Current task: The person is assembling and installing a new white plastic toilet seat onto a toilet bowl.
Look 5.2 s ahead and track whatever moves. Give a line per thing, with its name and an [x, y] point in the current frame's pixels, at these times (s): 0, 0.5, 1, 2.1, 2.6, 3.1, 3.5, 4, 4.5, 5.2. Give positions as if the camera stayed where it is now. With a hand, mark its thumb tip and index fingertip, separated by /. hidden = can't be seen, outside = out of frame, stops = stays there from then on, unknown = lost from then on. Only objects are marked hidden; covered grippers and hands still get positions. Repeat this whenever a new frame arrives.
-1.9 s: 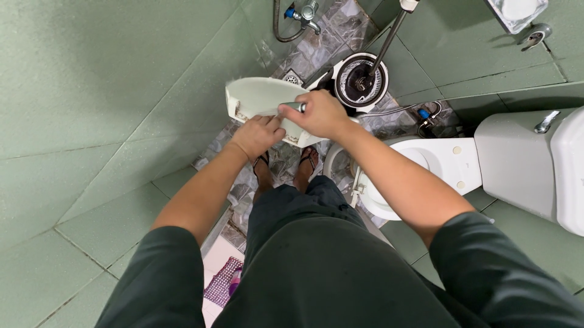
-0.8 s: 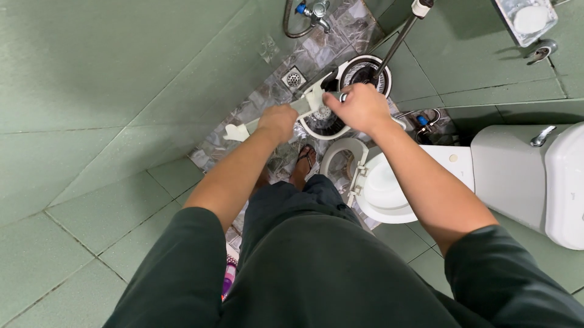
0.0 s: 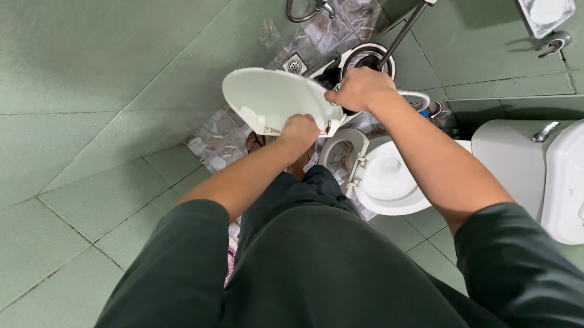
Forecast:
white plastic toilet lid: [278, 98] [282, 96] [277, 97] [297, 87] [297, 86] [302, 94] [270, 127] [281, 126] [278, 129] [268, 138]
chrome bidet sprayer: [339, 88] [349, 83] [330, 84] [342, 101] [360, 113] [482, 168] [540, 272] [520, 256] [519, 219] outside
left hand: [305, 134]/[306, 129] [297, 139]/[299, 132] [292, 130]/[292, 125] [288, 82]/[286, 82] [288, 87]/[284, 91] [285, 114]/[279, 116] [259, 131]/[251, 133] [263, 135]/[254, 137] [259, 139]/[250, 141] [244, 156]/[239, 156]
right hand: [325, 97]/[349, 95] [337, 87]/[357, 96] [312, 90]/[329, 99] [330, 95]/[339, 111] [353, 109]/[363, 130] [492, 154]/[466, 167] [560, 284]/[529, 271] [534, 268]/[512, 257] [533, 225]/[511, 220] unknown

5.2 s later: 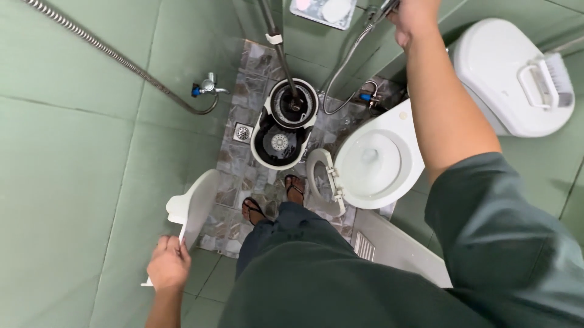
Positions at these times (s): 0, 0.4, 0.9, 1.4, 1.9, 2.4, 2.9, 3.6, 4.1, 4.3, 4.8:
white plastic toilet lid: [197, 211] [200, 207] [206, 202] [213, 203] [235, 226] [252, 240] [270, 229] [269, 231] [265, 228] [265, 226] [281, 241]
chrome bidet sprayer: [428, 60] outside [410, 4] [417, 0] stops
white toilet seat ring: [323, 182] [323, 182] [323, 182] [323, 182] [323, 182] [323, 182] [323, 182] [323, 182] [317, 202] [316, 205] [344, 226]
white square hinge bracket: [333, 173] [333, 173] [333, 173] [333, 173] [333, 173] [333, 173] [333, 173] [333, 173] [321, 190] [322, 191] [363, 206]
white square hinge bracket: [339, 193] [339, 193] [339, 193] [339, 193] [339, 193] [339, 193] [339, 193] [339, 193] [331, 214] [332, 215] [379, 247]
left hand: [182, 241]/[178, 244] [185, 234]/[180, 239] [189, 234]/[187, 235] [195, 233]/[193, 232] [207, 250]/[207, 246] [224, 254]/[225, 251] [247, 245]/[249, 243] [247, 245]/[251, 242] [243, 242]/[245, 240] [243, 242]/[245, 239] [253, 246]/[255, 242]

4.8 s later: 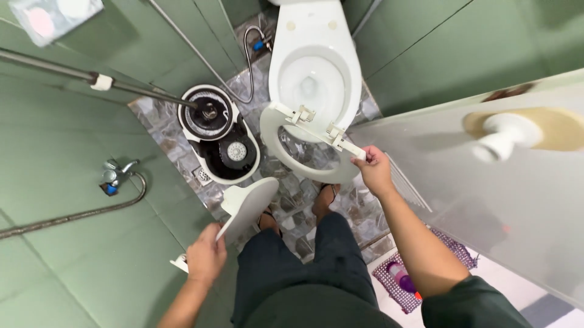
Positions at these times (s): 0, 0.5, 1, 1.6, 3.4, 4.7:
white plastic toilet lid: [245, 208] [214, 128] [121, 21] [105, 122] [179, 179] [238, 13]
white toilet seat ring: [310, 146] [403, 90] [401, 53] [308, 94] [312, 75] [308, 60]
white square hinge bracket: [305, 115] outside outside outside outside outside
white square hinge bracket: [335, 133] outside outside outside outside outside
left hand: [222, 234]/[220, 228] [118, 137]/[117, 110] outside [42, 94]/[71, 89] [117, 214]/[126, 203] [225, 36]/[225, 26]
right hand: [352, 159]/[356, 155] [478, 73]/[485, 67] [505, 15]/[510, 10] [379, 59]/[384, 55] [352, 33]/[362, 29] [310, 125]/[310, 117]

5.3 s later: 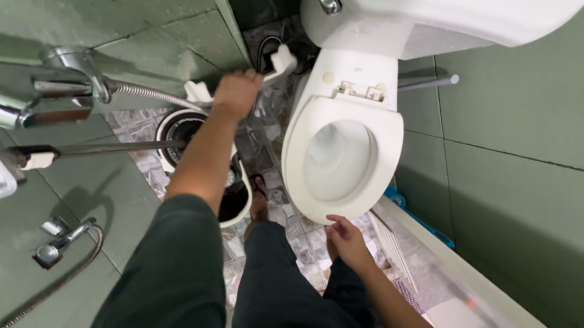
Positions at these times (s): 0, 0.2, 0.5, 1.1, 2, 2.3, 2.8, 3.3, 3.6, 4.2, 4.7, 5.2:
white plastic toilet lid: [255, 82] [234, 91] [222, 97] [218, 93] stops
white toilet seat ring: [341, 159] [341, 159] [341, 159] [341, 159] [354, 169] [357, 170] [362, 170] [365, 171] [365, 173] [368, 183] [369, 245] outside
white square hinge bracket: [348, 88] [348, 88] [348, 88] [348, 88] [367, 97] [363, 96] [368, 98] [370, 97] [370, 98] [371, 114] [364, 120] hidden
white square hinge bracket: [375, 94] [375, 94] [375, 94] [375, 94] [393, 104] [388, 102] [392, 104] [393, 103] [392, 104] [397, 119] [442, 126] hidden
left hand: [249, 93]/[255, 84] [231, 101]/[232, 96] [215, 112]/[218, 96] [215, 107]/[212, 93] [322, 160]/[296, 134] [352, 133]/[343, 97] [356, 119]/[348, 88] [355, 114]/[347, 94] [358, 127]/[346, 107] [373, 135]/[351, 121] [414, 207]/[329, 166] unknown
right hand: [328, 230]/[326, 219] [327, 230]/[325, 220] [327, 228]/[325, 218] [347, 209]/[355, 193] [381, 185]/[411, 173] [378, 186]/[408, 174] [389, 181]/[411, 172] [391, 180]/[413, 169] [390, 182]/[413, 173] [394, 194]/[420, 188] [409, 231]/[451, 223] outside

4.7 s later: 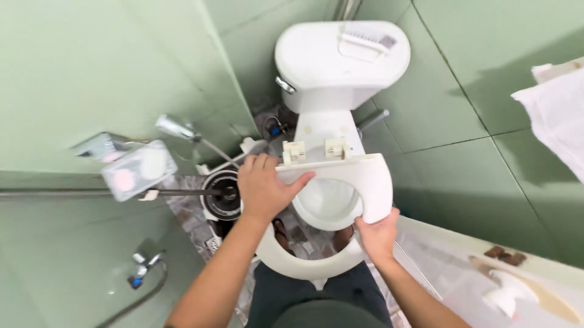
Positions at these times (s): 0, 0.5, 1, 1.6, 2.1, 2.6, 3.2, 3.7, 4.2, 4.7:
white toilet seat ring: [319, 214] [297, 248] outside outside [245, 262] [291, 230] [287, 209] [280, 226] [294, 206] [295, 203]
white square hinge bracket: [294, 151] [291, 125] [329, 163] [344, 179] [448, 162] hidden hidden hidden hidden hidden
white square hinge bracket: [336, 149] [352, 155] [435, 324] outside hidden hidden hidden hidden [343, 133] [328, 124]
metal hinge pin: hidden [282, 154] [327, 288] [320, 273] [207, 228] [264, 206] [262, 210] [259, 226] [280, 203] [281, 200]
left hand: [311, 174]/[279, 167] [298, 207]/[229, 197] outside/[295, 255] [338, 326]/[274, 254] [226, 251]/[181, 220] [282, 226]/[248, 201] [278, 215]/[251, 203] [269, 232]/[246, 208] [294, 208]/[268, 192] [294, 206]/[269, 187]
right hand: [358, 217]/[382, 207] [373, 261]/[400, 232] [371, 254]/[357, 222] [356, 247]/[350, 249] [462, 179]/[451, 176] [374, 199]/[369, 194] [358, 189]/[356, 186] [343, 187]/[335, 183] [343, 140]/[348, 137] [348, 134]/[349, 128]

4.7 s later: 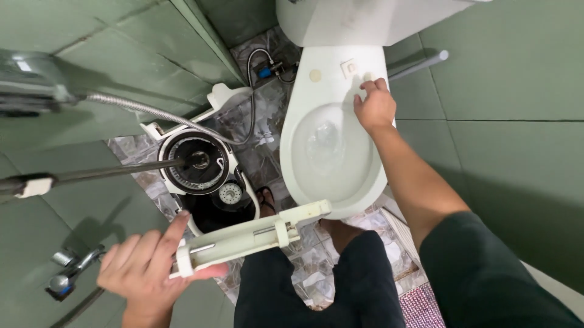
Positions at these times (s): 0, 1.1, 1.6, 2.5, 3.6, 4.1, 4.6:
white toilet seat ring: [239, 244] hidden hidden hidden hidden outside outside

